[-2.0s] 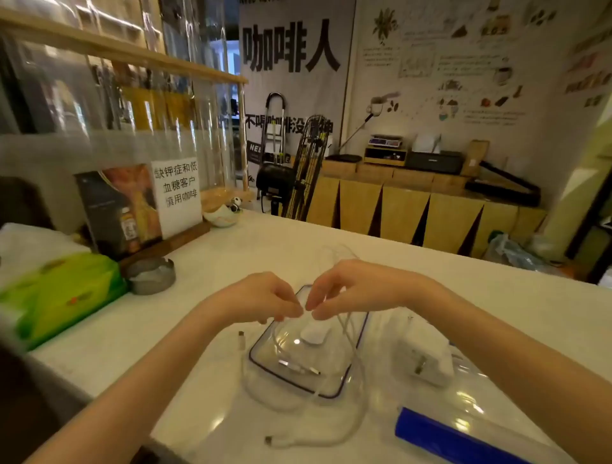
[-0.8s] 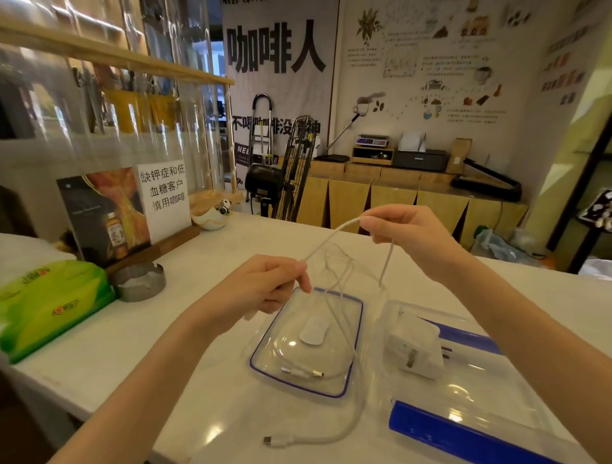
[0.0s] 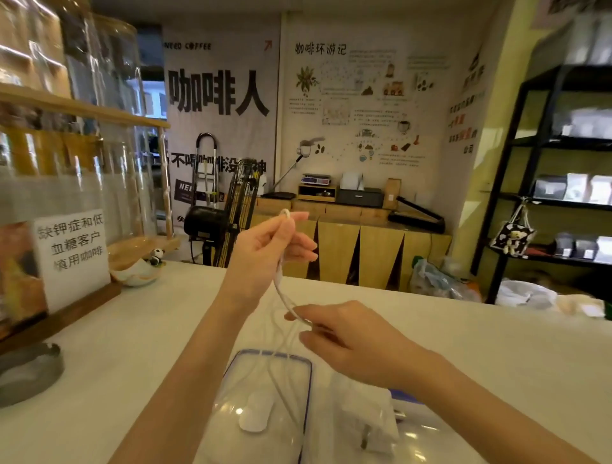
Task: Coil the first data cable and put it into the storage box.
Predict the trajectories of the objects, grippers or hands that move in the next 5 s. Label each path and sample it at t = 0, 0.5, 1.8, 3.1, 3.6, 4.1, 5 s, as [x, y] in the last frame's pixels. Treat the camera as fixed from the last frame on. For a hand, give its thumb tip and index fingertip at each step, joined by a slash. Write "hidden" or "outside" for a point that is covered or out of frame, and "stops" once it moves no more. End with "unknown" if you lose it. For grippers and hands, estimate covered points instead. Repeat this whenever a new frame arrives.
white data cable: [280, 277] [296, 245] [276, 230] [261, 245] [263, 270] [290, 281] [297, 251]
left hand: [291, 222]/[311, 217] [298, 224]/[326, 266] [272, 200]/[281, 211] [267, 206]/[275, 234] [251, 210]/[280, 216] [315, 260]/[320, 301] [281, 216]/[299, 223]
right hand: [293, 322]/[274, 308] [331, 222]/[325, 211] [311, 234]/[293, 239] [295, 235]/[280, 243] [273, 300]/[251, 303] [311, 265]/[309, 274] [304, 303]/[284, 304]

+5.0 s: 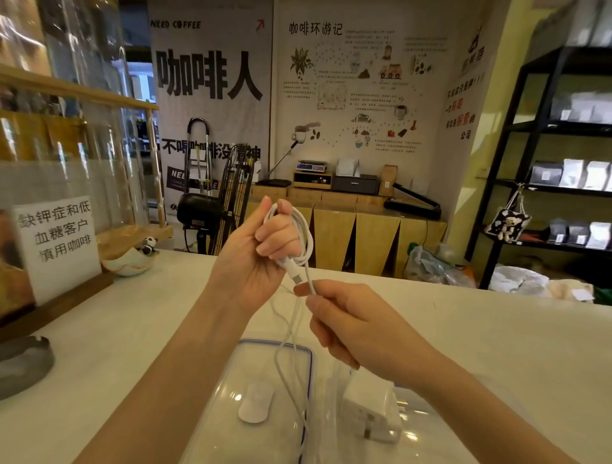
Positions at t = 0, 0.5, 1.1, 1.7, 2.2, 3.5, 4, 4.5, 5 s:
white data cable: [298, 237] [323, 289] [359, 304] [404, 281] [369, 290] [383, 297] [419, 389] [453, 424] [452, 433]
left hand: [279, 201]/[299, 208] [334, 242]/[354, 271] [352, 237]/[366, 307] [387, 261]/[407, 288] [361, 267]/[373, 288] [375, 270]/[368, 305] [421, 365]/[410, 395] [456, 394]/[438, 402] [433, 402]/[422, 416]
right hand: [305, 293]/[284, 294] [325, 333]/[334, 331] [351, 283]/[343, 272] [408, 236]/[402, 238] [376, 275]/[374, 284] [393, 257]/[374, 289] [427, 366]/[415, 381] [465, 410]/[466, 401] [464, 397]/[456, 382]

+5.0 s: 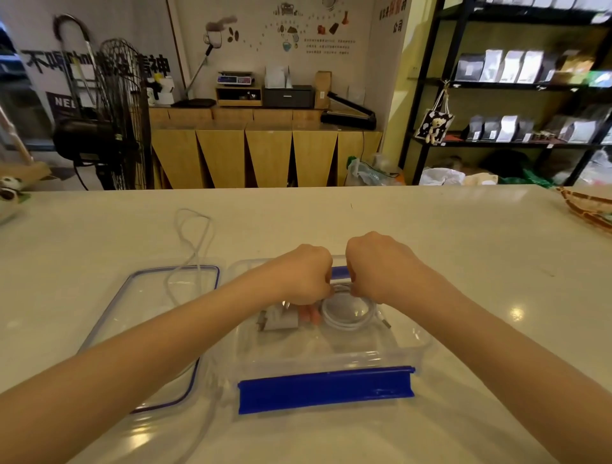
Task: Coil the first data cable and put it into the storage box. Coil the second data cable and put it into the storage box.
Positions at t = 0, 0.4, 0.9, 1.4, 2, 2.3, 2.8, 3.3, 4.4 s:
white data cable: [194, 263] [194, 263] [194, 263] [199, 324] [172, 247] [132, 176] [121, 191] [127, 141] [138, 201]
left hand: [329, 287]/[322, 301] [332, 297]/[334, 298] [195, 264]/[209, 272] [186, 331]/[190, 337] [116, 259]/[147, 285] [25, 117]/[50, 144] [87, 106]/[120, 112] [97, 117]/[123, 154] [124, 150]/[145, 178]
right hand: [357, 277]/[351, 267] [364, 284]/[353, 273] [193, 272]/[196, 274] [169, 310]/[190, 319] [159, 190]/[178, 198] [141, 227]/[115, 235] [114, 237]/[103, 246] [111, 119]/[104, 109] [91, 216]/[66, 228]

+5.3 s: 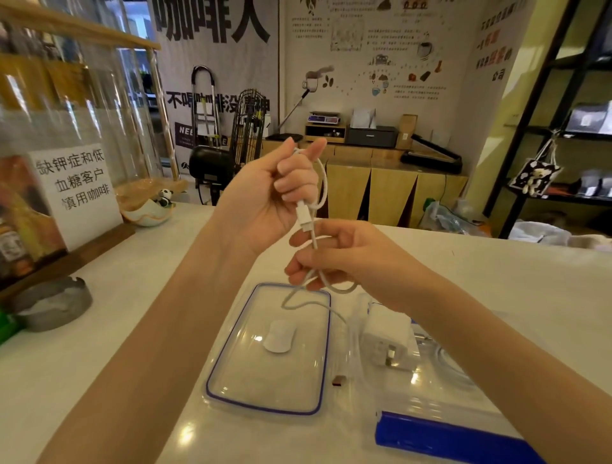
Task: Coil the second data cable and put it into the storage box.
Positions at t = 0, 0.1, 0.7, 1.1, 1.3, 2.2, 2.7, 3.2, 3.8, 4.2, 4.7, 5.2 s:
white data cable: [314, 215] [309, 213] [326, 239] [318, 234] [319, 213] [337, 188] [338, 211] [321, 210] [359, 245] [367, 254] [404, 218] [384, 249]
left hand: [295, 140]/[324, 144] [284, 139]/[320, 140] [334, 198]/[343, 214] [338, 212]/[324, 257] [329, 151]/[326, 202] [353, 191]/[365, 199] [348, 165]/[346, 204] [306, 159]/[343, 174] [367, 180]/[367, 256] [371, 179]/[388, 238] [390, 203]/[407, 231] [379, 225]/[382, 250]
right hand: [296, 258]/[286, 249] [295, 270]/[284, 257] [316, 263]/[297, 241] [368, 194]/[360, 194] [363, 188]/[353, 187] [341, 255]/[325, 273] [393, 198]/[368, 204] [329, 272]/[324, 273] [356, 218]/[357, 210] [360, 207]/[372, 222] [421, 175]/[415, 204] [388, 229]/[380, 242]

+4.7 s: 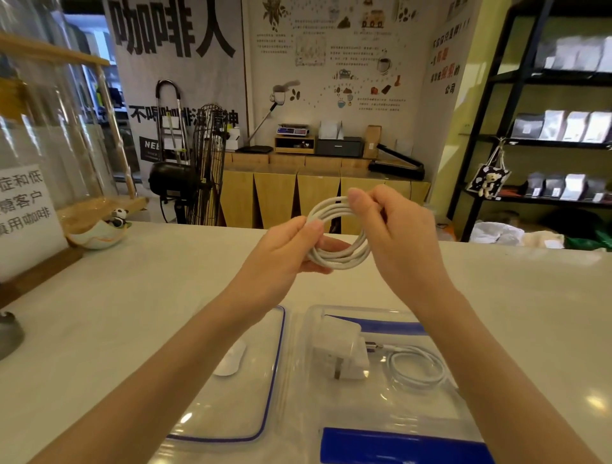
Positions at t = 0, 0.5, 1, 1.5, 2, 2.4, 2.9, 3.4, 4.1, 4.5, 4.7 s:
white data cable: [338, 232] [324, 262] [315, 251] [322, 237] [348, 297] [379, 330] [387, 311] [390, 370] [401, 384] [412, 357] [414, 350]
left hand: [324, 218]/[340, 245] [320, 239]/[322, 264] [310, 228]/[315, 252] [315, 214]/[321, 245] [349, 274]/[325, 299] [381, 327]/[380, 334] [380, 282]/[397, 265] [389, 339]/[404, 343] [397, 359]/[379, 365] [385, 335]/[399, 338] [374, 332]/[399, 329]
right hand: [350, 190]/[350, 218] [324, 243]/[319, 256] [321, 233]/[316, 235] [324, 225]/[312, 230] [355, 271]/[372, 309] [397, 311]/[405, 343] [404, 296]/[399, 318] [408, 353]/[406, 368] [400, 361]/[399, 375] [406, 317]/[419, 353] [404, 304]/[416, 342]

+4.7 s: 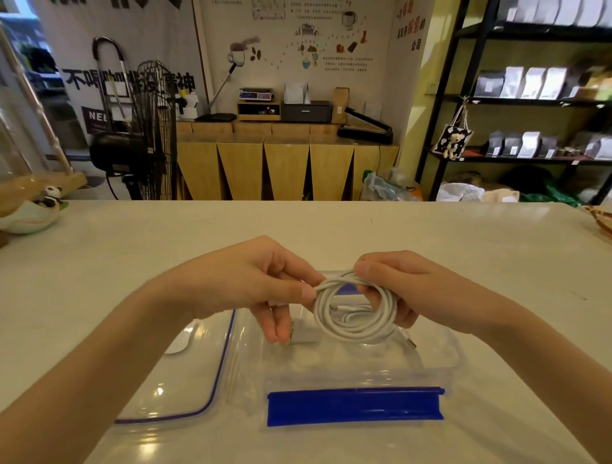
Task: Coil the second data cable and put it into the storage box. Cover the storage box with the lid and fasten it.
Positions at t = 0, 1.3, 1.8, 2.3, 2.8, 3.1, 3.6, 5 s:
white data cable: [355, 307] [328, 351] [325, 356] [332, 347] stops
clear lid with blue seal: [174, 346] [174, 346] [174, 346] [174, 346] [174, 346] [176, 342] [167, 230] [353, 320]
left hand: [316, 294]/[342, 288] [306, 331]/[293, 347] [307, 353]/[273, 369] [311, 338]/[285, 359] [138, 325]/[125, 312] [93, 342]/[96, 356] [101, 211]/[115, 186] [337, 390]/[347, 345]
right hand: [347, 262]/[359, 299] [327, 332]/[336, 344] [329, 340]/[337, 348] [317, 294]/[316, 309] [222, 261]/[218, 258] [238, 273]/[240, 272] [261, 205]/[258, 200] [413, 275]/[406, 259]

